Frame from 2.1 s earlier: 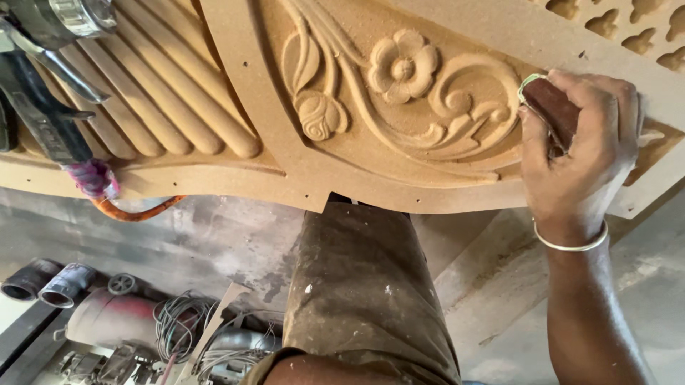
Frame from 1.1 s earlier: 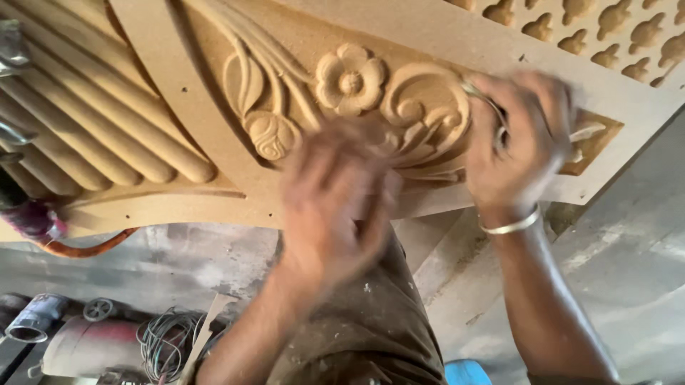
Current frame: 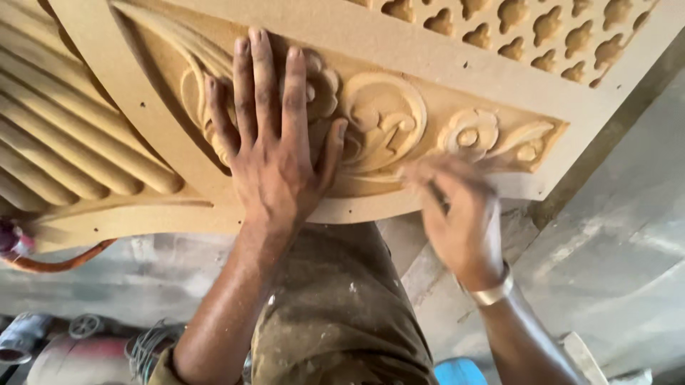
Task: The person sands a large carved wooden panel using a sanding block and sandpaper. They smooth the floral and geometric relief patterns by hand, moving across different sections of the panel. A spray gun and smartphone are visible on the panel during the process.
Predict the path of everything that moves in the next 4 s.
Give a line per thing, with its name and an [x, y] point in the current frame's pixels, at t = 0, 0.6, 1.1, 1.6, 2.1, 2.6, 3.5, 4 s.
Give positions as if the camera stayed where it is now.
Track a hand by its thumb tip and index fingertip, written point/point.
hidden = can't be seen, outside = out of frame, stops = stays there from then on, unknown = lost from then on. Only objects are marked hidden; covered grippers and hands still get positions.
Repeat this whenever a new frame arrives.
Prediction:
folded reddish-brown sandpaper: [430, 188] [452, 149] [437, 159] [407, 169] [443, 155] [416, 152] [401, 171] [469, 156]
left hand: [339, 108]/[289, 39] [322, 124]/[304, 48] [320, 125]/[305, 61] [322, 121]/[306, 57] [325, 125]/[313, 60] [321, 124]/[311, 56] [323, 121]/[318, 58] [322, 121]/[324, 60]
right hand: [406, 165]/[404, 160] [439, 134]/[441, 135] [429, 152]/[420, 159] [418, 165]/[412, 169] [435, 155]/[424, 158] [420, 142]/[412, 144] [404, 153]/[400, 161] [458, 156]/[457, 150]

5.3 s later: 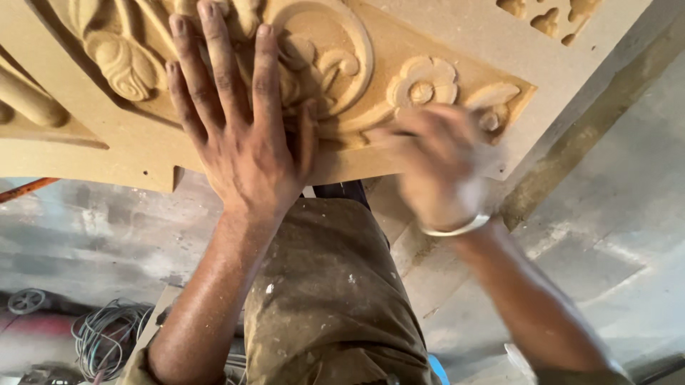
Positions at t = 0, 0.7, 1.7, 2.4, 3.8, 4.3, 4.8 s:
folded reddish-brown sandpaper: [398, 134] [490, 146] [483, 168] [462, 118] [429, 90] [454, 84] [439, 95]
left hand: [303, 99]/[257, 27] [316, 104]/[265, 40] [423, 156]/[414, 81] [380, 156]/[397, 97] [354, 162]/[384, 107] [340, 175]/[369, 130] [341, 172]/[364, 127]
right hand: [403, 140]/[396, 137] [479, 135]/[474, 131] [478, 155]/[486, 127] [464, 137]/[468, 105] [428, 121]/[431, 87] [455, 91]/[451, 75] [430, 88]/[419, 92]

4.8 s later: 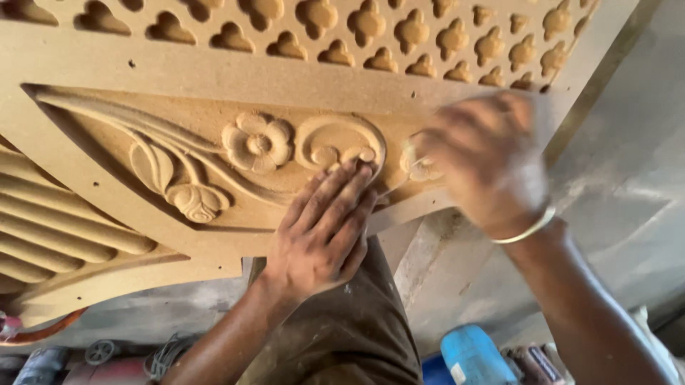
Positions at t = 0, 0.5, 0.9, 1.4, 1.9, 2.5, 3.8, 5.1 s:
folded reddish-brown sandpaper: [426, 148] [400, 191] [396, 177] [401, 177] [412, 169] [415, 173] [410, 171] [363, 139]
left hand: [357, 225]/[369, 186] [300, 174]/[294, 125] [304, 168]/[298, 122] [303, 167]/[302, 119] [307, 166]/[304, 116] [306, 162]/[306, 117] [303, 192]/[299, 150] [328, 182]/[296, 137]
right hand: [417, 143]/[409, 148] [390, 190]/[395, 163] [397, 197]/[384, 179] [397, 186]/[385, 164] [400, 200]/[391, 181] [402, 191]/[388, 171] [401, 182]/[389, 160] [351, 143]/[354, 119]

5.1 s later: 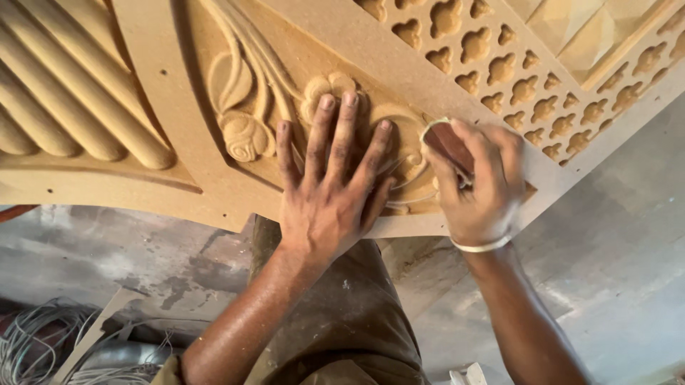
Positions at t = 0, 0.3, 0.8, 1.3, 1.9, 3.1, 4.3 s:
folded reddish-brown sandpaper: [447, 149] [452, 157] [450, 143] [395, 100] [390, 108] [383, 111] outside
left hand: [388, 177]/[383, 121] [395, 180]/[387, 121] [398, 174]/[393, 119] [381, 165]/[381, 122] [378, 164]/[376, 118] [337, 155]/[329, 107] [325, 155]/[320, 101]
right hand: [431, 148]/[451, 127] [446, 129]/[448, 121] [425, 125]/[432, 120] [419, 108]/[429, 103] [405, 110]/[413, 96] [363, 99]/[369, 91] [294, 28]/[292, 20]

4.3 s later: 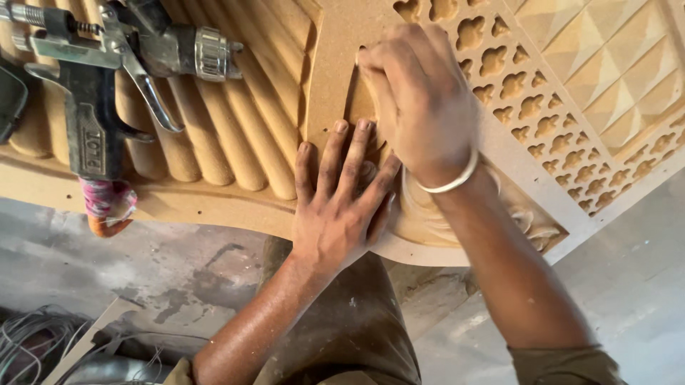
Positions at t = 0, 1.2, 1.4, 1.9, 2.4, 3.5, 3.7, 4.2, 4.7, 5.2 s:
folded reddish-brown sandpaper: [369, 62] [411, 150] [431, 176] [374, 180] hidden [391, 137] [393, 145] [380, 160] [392, 203] [388, 163]
left hand: [389, 196]/[396, 152] [373, 194]/[374, 157] [357, 196]/[356, 158] [360, 204]/[359, 178] [353, 205]/[344, 175] [359, 206]/[355, 176] [359, 202]/[355, 175] [325, 206]/[324, 171] [329, 198]/[324, 167] [325, 186]/[320, 168]
right hand: [387, 92]/[389, 87] [422, 166]/[426, 143] [415, 178]/[412, 157] [389, 174]/[377, 153] [383, 152]/[367, 130] [389, 126]/[384, 112] [398, 147]/[390, 133] [386, 188]/[367, 172] [398, 211]/[375, 192] [391, 196]/[365, 185]

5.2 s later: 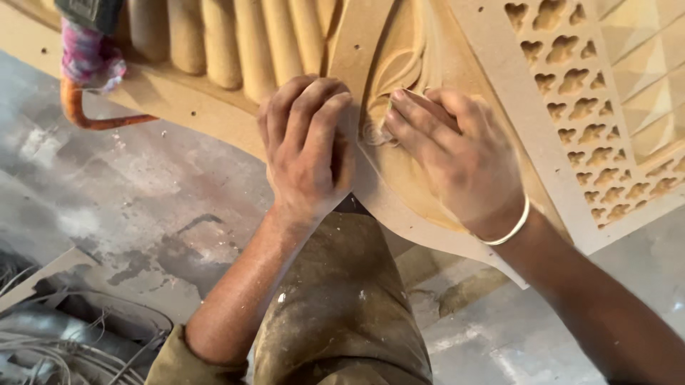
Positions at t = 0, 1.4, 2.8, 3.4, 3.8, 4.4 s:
folded reddish-brown sandpaper: [415, 111] [443, 186] [434, 103] [442, 166] [421, 155] [419, 166]
left hand: [340, 119]/[342, 89] [350, 106]/[356, 85] [369, 142]/[387, 93] [357, 155]/[384, 111] [395, 245]/[427, 222] [395, 276]/[442, 252]
right hand: [408, 154]/[385, 129] [456, 199]/[443, 177] [427, 142]/[439, 111] [427, 171]/[428, 149] [437, 177]/[434, 160] [427, 180]/[428, 161]

